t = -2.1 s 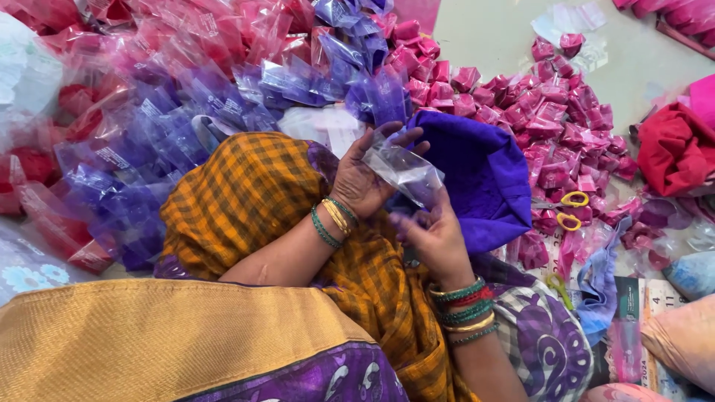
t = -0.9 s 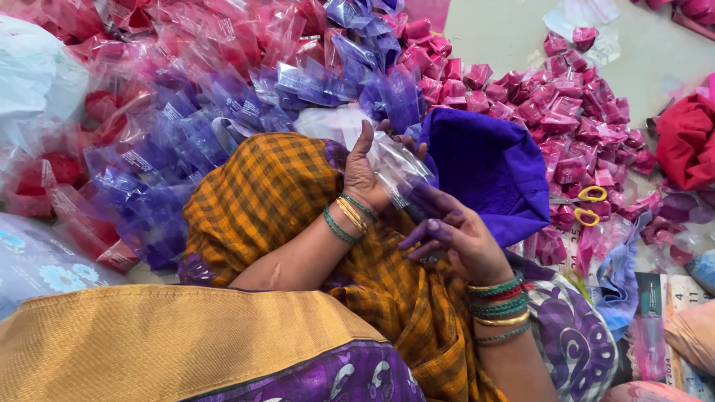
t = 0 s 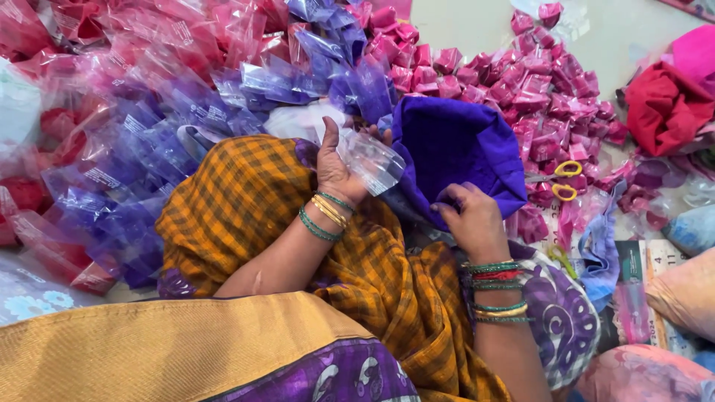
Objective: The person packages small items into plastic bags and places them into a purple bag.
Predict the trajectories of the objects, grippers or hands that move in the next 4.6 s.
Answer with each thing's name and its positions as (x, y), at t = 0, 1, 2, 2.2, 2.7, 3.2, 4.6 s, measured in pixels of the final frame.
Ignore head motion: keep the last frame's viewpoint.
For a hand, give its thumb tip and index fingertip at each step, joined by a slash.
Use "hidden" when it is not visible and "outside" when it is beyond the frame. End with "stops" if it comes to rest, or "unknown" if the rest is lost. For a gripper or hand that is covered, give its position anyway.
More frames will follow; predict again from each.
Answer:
clear plastic pouch (purple powder): (372, 161) (362, 151) (374, 144) stops
small metal spoon: hidden (460, 166) (440, 167) (432, 167) (423, 156) (462, 173) (430, 170)
left hand: (324, 114)/(351, 119) (311, 112)/(332, 119) (313, 112)/(341, 120) (312, 113)/(343, 118) (308, 115)/(335, 115) (313, 119)/(340, 120) (310, 121)/(340, 119)
right hand: (434, 206)/(444, 196) (479, 166)/(491, 177) (482, 176)/(491, 184) (472, 172)/(483, 183) (442, 182)/(450, 202) (482, 175)/(500, 185) (471, 181)/(481, 186)

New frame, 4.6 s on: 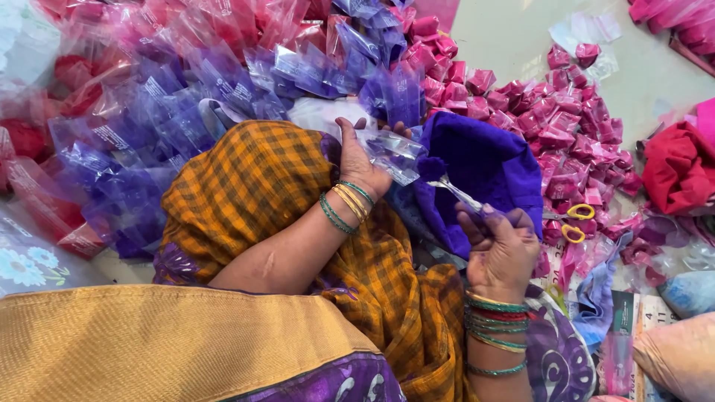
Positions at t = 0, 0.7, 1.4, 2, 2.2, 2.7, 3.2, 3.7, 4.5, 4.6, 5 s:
small metal spoon: (454, 190) (504, 179) (477, 188) (481, 185) (477, 190) (460, 197) (411, 190) (463, 206) (474, 195) stops
left hand: (338, 117)/(367, 121) (337, 123)/(364, 126) (337, 118)/(365, 123) (341, 122)/(369, 124) (342, 121)/(371, 123) (346, 120)/(375, 123) stops
right hand: (492, 209)/(502, 216) (515, 203)/(516, 210) (489, 196)/(502, 207) (495, 205)/(510, 217) (498, 213)/(510, 225) (496, 219)/(503, 230) (412, 222)/(412, 220) (487, 214)/(503, 221) (496, 212)/(508, 223) (500, 214)/(511, 224) (507, 219)/(518, 231)

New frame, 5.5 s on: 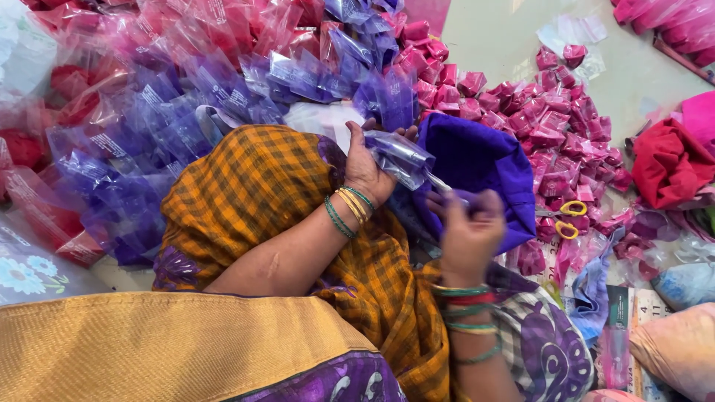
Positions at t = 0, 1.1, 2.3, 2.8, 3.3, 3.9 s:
clear plastic pouch (purple powder): (398, 157) (387, 159) (390, 155) (387, 163) (393, 174) (436, 184)
small metal spoon: (436, 182) (466, 186) (453, 188) (480, 213) hidden hidden
left hand: (346, 121)/(375, 120) (344, 131)/(391, 132) (344, 130)/(400, 126) (339, 141)/(388, 138) (349, 140)/(411, 143) (395, 152)/(421, 167)
right hand: (452, 191)/(459, 197) (481, 192)/(491, 204) (482, 201)/(492, 214) (479, 220)/(489, 217) (442, 219)/(456, 189) (460, 195)/(462, 187)

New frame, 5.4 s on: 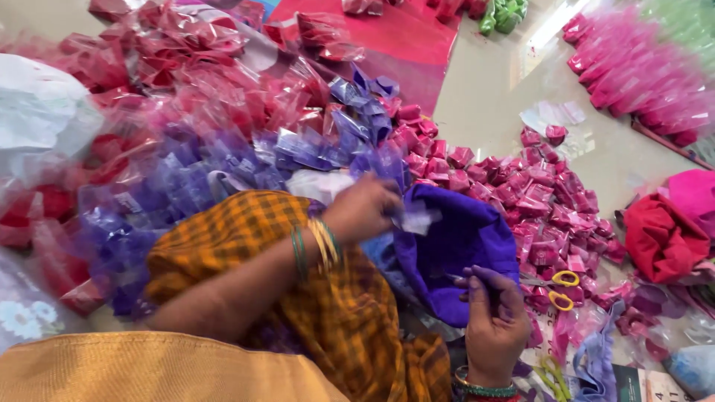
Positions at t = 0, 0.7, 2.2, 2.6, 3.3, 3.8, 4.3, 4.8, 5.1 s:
clear plastic pouch (purple powder): (411, 214) (407, 83) hidden hidden hidden hidden hidden hidden hidden
clear plastic pouch (empty): (317, 185) hidden (414, 224) (422, 251) (423, 251) (416, 271) (395, 272) (408, 233) (413, 243)
left hand: (392, 222)/(397, 220) (391, 93)/(400, 82) (385, 208)/(389, 208) (403, 224)/(416, 239) (406, 226)/(404, 236) (405, 270)/(414, 269) (399, 252)/(386, 252) (422, 275)/(412, 258) (363, 222)/(387, 190)
right hand: (475, 281)/(478, 269) (476, 267)/(481, 257) (486, 258)/(465, 231) (458, 249)/(456, 249) (448, 257)/(450, 262) (415, 281)/(408, 261) (400, 298)/(400, 282) (393, 284)/(402, 262) (369, 301)/(403, 246)

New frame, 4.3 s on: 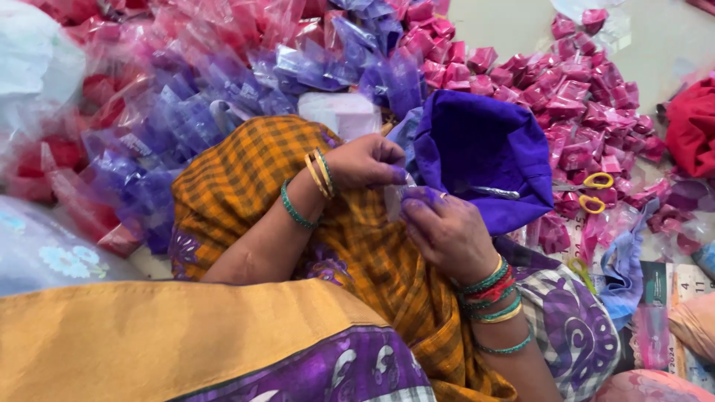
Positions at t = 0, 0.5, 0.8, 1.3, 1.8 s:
clear plastic pouch (empty): (400, 197) (413, 153) (419, 165) (382, 146) (388, 157)
left hand: (404, 178)/(391, 180) (429, 198)/(417, 181) (362, 147)/(387, 111) (369, 115)/(386, 103) (357, 116)/(389, 134)
right hand: (407, 223)/(406, 207) (399, 211)/(407, 189) (376, 230)/(408, 172) (433, 207)/(395, 164) (510, 221)/(534, 213)

